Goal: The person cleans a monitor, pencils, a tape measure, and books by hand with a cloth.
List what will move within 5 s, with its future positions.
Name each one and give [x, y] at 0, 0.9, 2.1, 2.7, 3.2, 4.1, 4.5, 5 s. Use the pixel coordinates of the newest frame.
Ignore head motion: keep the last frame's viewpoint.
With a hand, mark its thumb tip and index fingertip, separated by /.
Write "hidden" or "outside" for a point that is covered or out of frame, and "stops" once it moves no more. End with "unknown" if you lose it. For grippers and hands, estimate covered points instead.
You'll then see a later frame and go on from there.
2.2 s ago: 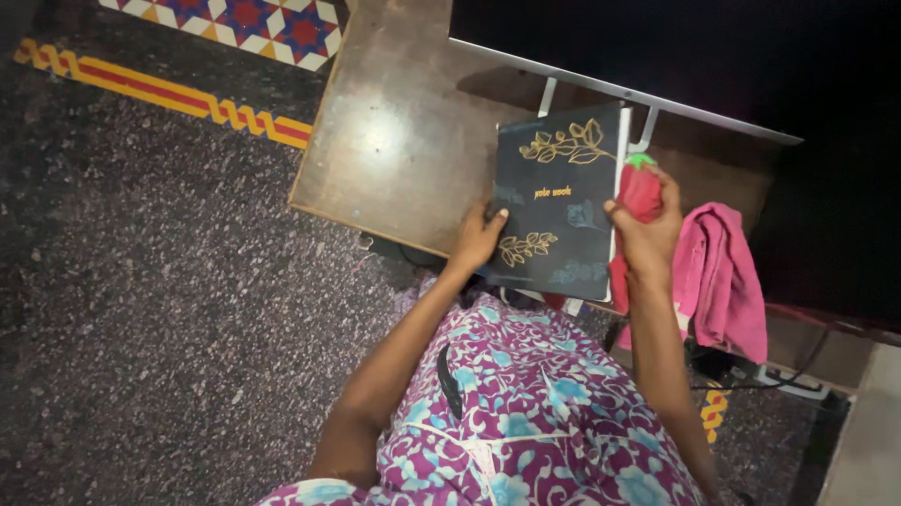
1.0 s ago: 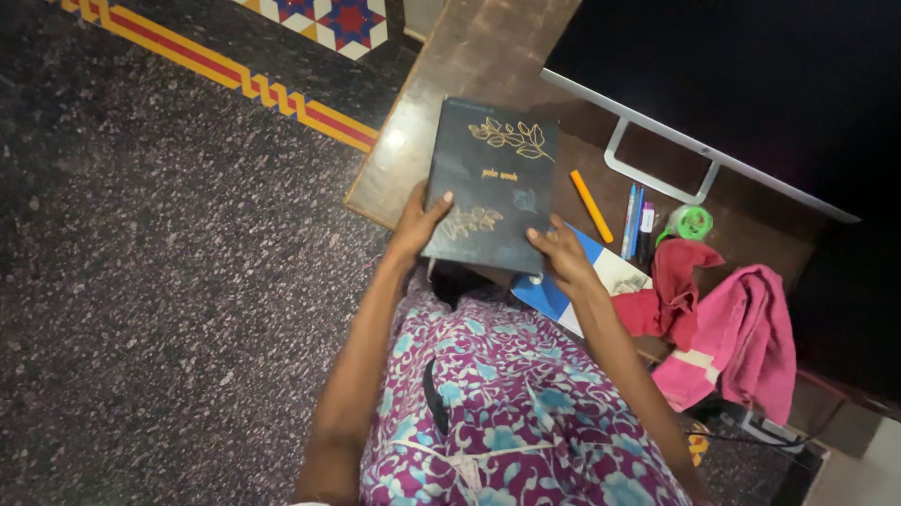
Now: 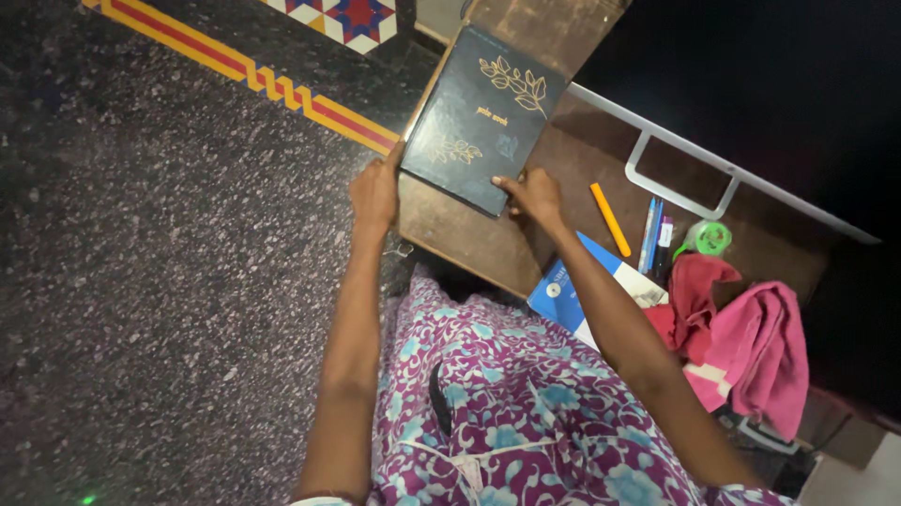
dark notebook with gold leaf design: [483, 121] [472, 108] [465, 95] [418, 65] stops
red cloth: [691, 306] [691, 306] [691, 306] [691, 306] [691, 306] [691, 306] [628, 250] [579, 243]
blue and white diary: [598, 295] [598, 295] [598, 295] [595, 279] [573, 273] [549, 179] [571, 191] [603, 208]
left hand: [389, 169]/[402, 143] [404, 173]/[394, 134] [467, 163]/[458, 120] [541, 238]/[561, 210] [538, 224]/[542, 201] [498, 188]/[498, 168] [509, 169]/[519, 168] [537, 177]/[554, 182]
right hand: [497, 182]/[514, 186] [475, 217]/[507, 170] [472, 223]/[480, 183] [602, 331]/[619, 324] [588, 331]/[589, 337] [634, 274]/[645, 267] [625, 256]/[649, 236] [545, 280]/[565, 247]

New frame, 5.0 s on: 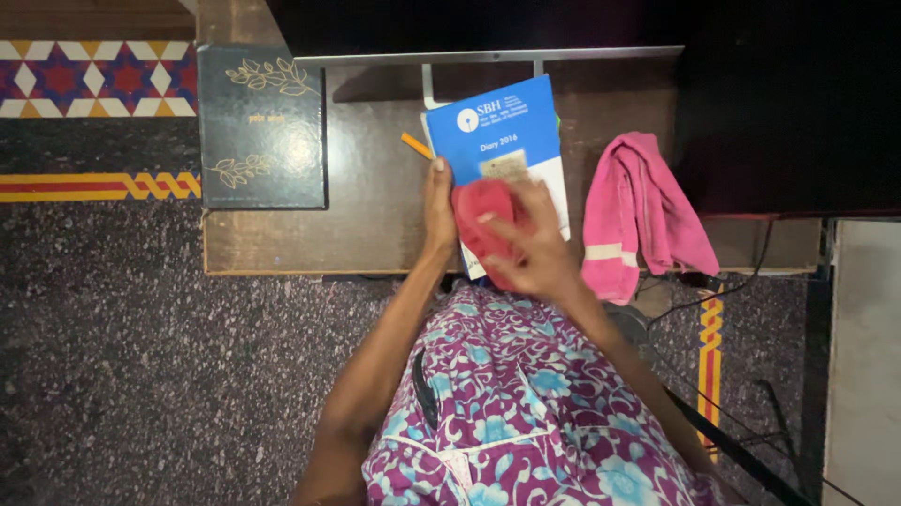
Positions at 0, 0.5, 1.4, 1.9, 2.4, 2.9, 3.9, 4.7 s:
red cloth: [489, 225] [540, 178] [556, 173] [540, 185] [504, 219] [562, 246] [505, 226] [531, 171]
blue and white diary: [500, 171] [503, 186] [501, 188] [472, 164] [480, 156] [481, 174] [473, 148] [510, 172]
left hand: [437, 162]/[460, 151] [449, 166]/[476, 160] [449, 165]/[462, 146] [414, 153]/[436, 138] [415, 158]/[435, 142] [415, 160]/[445, 150] [457, 167]/[467, 146] [445, 154]/[489, 137]
right hand: [491, 256]/[490, 219] [513, 171]/[522, 124] [539, 149]/[555, 100] [518, 211]/[519, 174] [490, 249]/[481, 224] [556, 215]/[565, 170] [503, 258]/[505, 216] [522, 145]/[550, 93]

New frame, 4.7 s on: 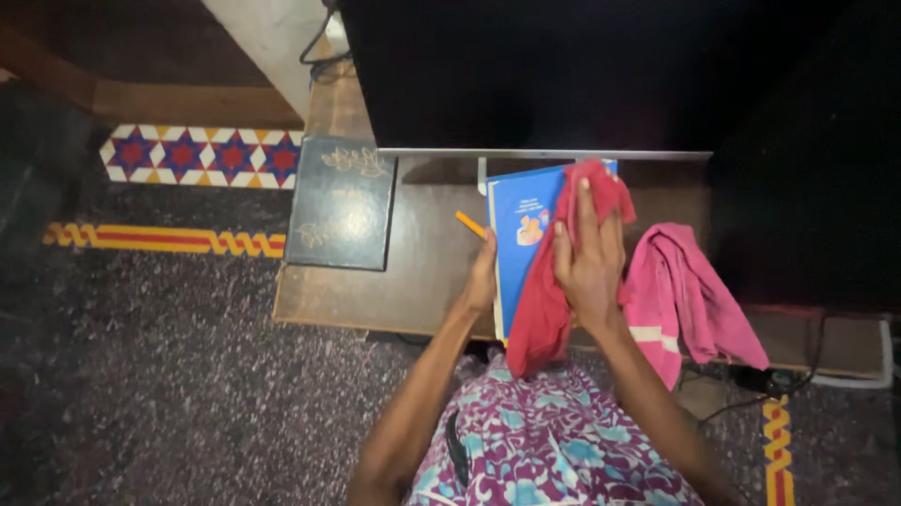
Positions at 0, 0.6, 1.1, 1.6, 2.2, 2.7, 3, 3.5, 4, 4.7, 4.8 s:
red cloth: [566, 253] [517, 274] [497, 298] [510, 305] [594, 265] [555, 260] [514, 283] [555, 277] [618, 243] [592, 252] [592, 254]
blue and white diary: [546, 253] [566, 249] [570, 233] [578, 236] [574, 239] [583, 243] [572, 231] [572, 237] [566, 236] [528, 215] [527, 213]
left hand: [488, 233]/[528, 222] [506, 243]/[524, 213] [492, 220]/[517, 208] [493, 216]/[532, 216] [492, 216]/[539, 207] [498, 222]/[539, 211] [487, 219]/[531, 213] [485, 216]/[536, 210] [480, 212]/[528, 199] [450, 204]/[498, 181] [450, 204]/[498, 181]
right hand: [558, 230]/[584, 189] [492, 258]/[486, 220] [484, 309]/[483, 299] [501, 322]/[490, 310] [598, 264]/[597, 237] [517, 265]/[525, 232] [496, 303]/[474, 284] [535, 287]/[532, 262] [625, 192]/[679, 149] [577, 264]/[597, 227] [571, 268]/[586, 233]

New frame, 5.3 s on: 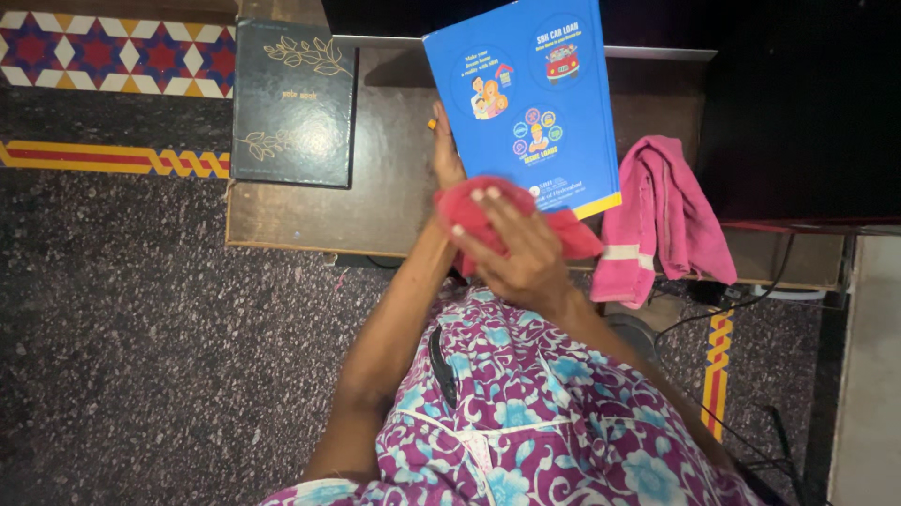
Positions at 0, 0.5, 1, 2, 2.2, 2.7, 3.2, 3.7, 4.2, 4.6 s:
red cloth: [500, 218] [514, 220] [586, 186] [513, 177] [504, 167] [503, 161] [553, 145] [565, 180] [567, 200] [583, 189]
blue and white diary: [528, 110] [518, 113] [513, 119] [503, 113] [502, 110] [501, 105] [497, 117] [496, 120] [489, 120] [521, 103]
left hand: [433, 106]/[486, 84] [424, 111]/[476, 86] [421, 104]/[478, 76] [411, 98]/[465, 72] [409, 96]/[472, 74] [404, 95]/[465, 69] [407, 99]/[468, 69] [406, 102]/[463, 74] [404, 99]/[455, 72] [458, 92]/[460, 69]
right hand: [476, 250]/[457, 225] [507, 245]/[491, 239] [563, 227]/[569, 195] [484, 218]/[471, 167] [476, 206]/[458, 156] [480, 184]/[459, 141] [545, 129]/[566, 68] [556, 138]/[590, 78] [564, 165]/[579, 108] [583, 158]/[619, 107]

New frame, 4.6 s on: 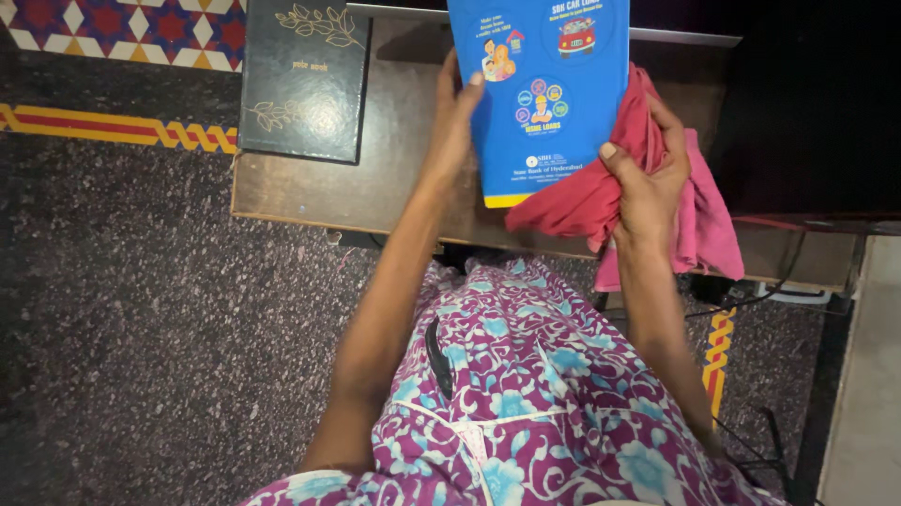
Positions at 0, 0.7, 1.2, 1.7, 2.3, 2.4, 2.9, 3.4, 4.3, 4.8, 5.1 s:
red cloth: [598, 183] [546, 167] [596, 150] [547, 174] [579, 136] [573, 136] [530, 149] [527, 186] [558, 161] [524, 196] [575, 170]
blue and white diary: [539, 91] [520, 79] [519, 97] [525, 104] [544, 120] [549, 126] [553, 122] [533, 118] [526, 105] [517, 89] [514, 94]
left hand: [475, 77]/[477, 54] [509, 106]/[521, 99] [479, 107]/[503, 87] [437, 104]/[491, 82] [447, 102]/[495, 84] [453, 104]/[501, 90] [454, 117]/[496, 92] [431, 102]/[488, 87] [426, 86]/[477, 71] [413, 78]/[462, 56] [410, 78]/[463, 61]
right hand: [601, 150]/[642, 99] [545, 200]/[545, 167] [588, 167]/[605, 120] [509, 198]/[496, 161] [556, 118]/[563, 61] [545, 119]/[551, 61] [487, 155]/[475, 109] [493, 207]/[479, 172] [519, 186]/[510, 147] [500, 235]/[489, 209] [545, 205]/[548, 175]

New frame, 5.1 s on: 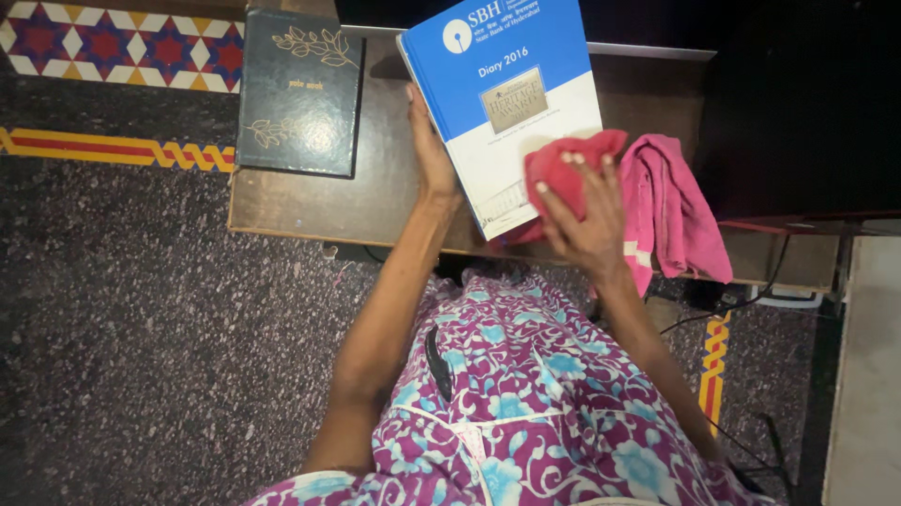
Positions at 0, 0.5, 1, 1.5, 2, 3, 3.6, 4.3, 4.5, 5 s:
red cloth: [567, 176] [588, 170] [619, 153] [575, 187] [541, 216] [646, 132] [650, 89] [570, 72] [574, 78] [580, 185]
blue and white diary: [507, 104] [507, 99] [504, 95] [516, 96] [516, 84] [527, 121] [531, 190] [552, 216] [537, 192] [494, 144]
left hand: [407, 91]/[457, 74] [406, 96]/[452, 74] [404, 112]/[453, 77] [411, 118]/[466, 84] [415, 113]/[466, 84] [458, 109]/[497, 96] [490, 139]/[504, 128] [532, 163]/[546, 140] [508, 141]/[520, 124] [451, 119]/[469, 114]
right hand: [539, 211]/[542, 181] [565, 201]/[572, 169] [584, 186]/[611, 158] [550, 214]/[571, 191] [522, 243]/[534, 224] [632, 160]/[648, 135] [636, 118]/[650, 91] [563, 99]/[552, 73] [585, 105]/[573, 93] [569, 167]/[576, 150]

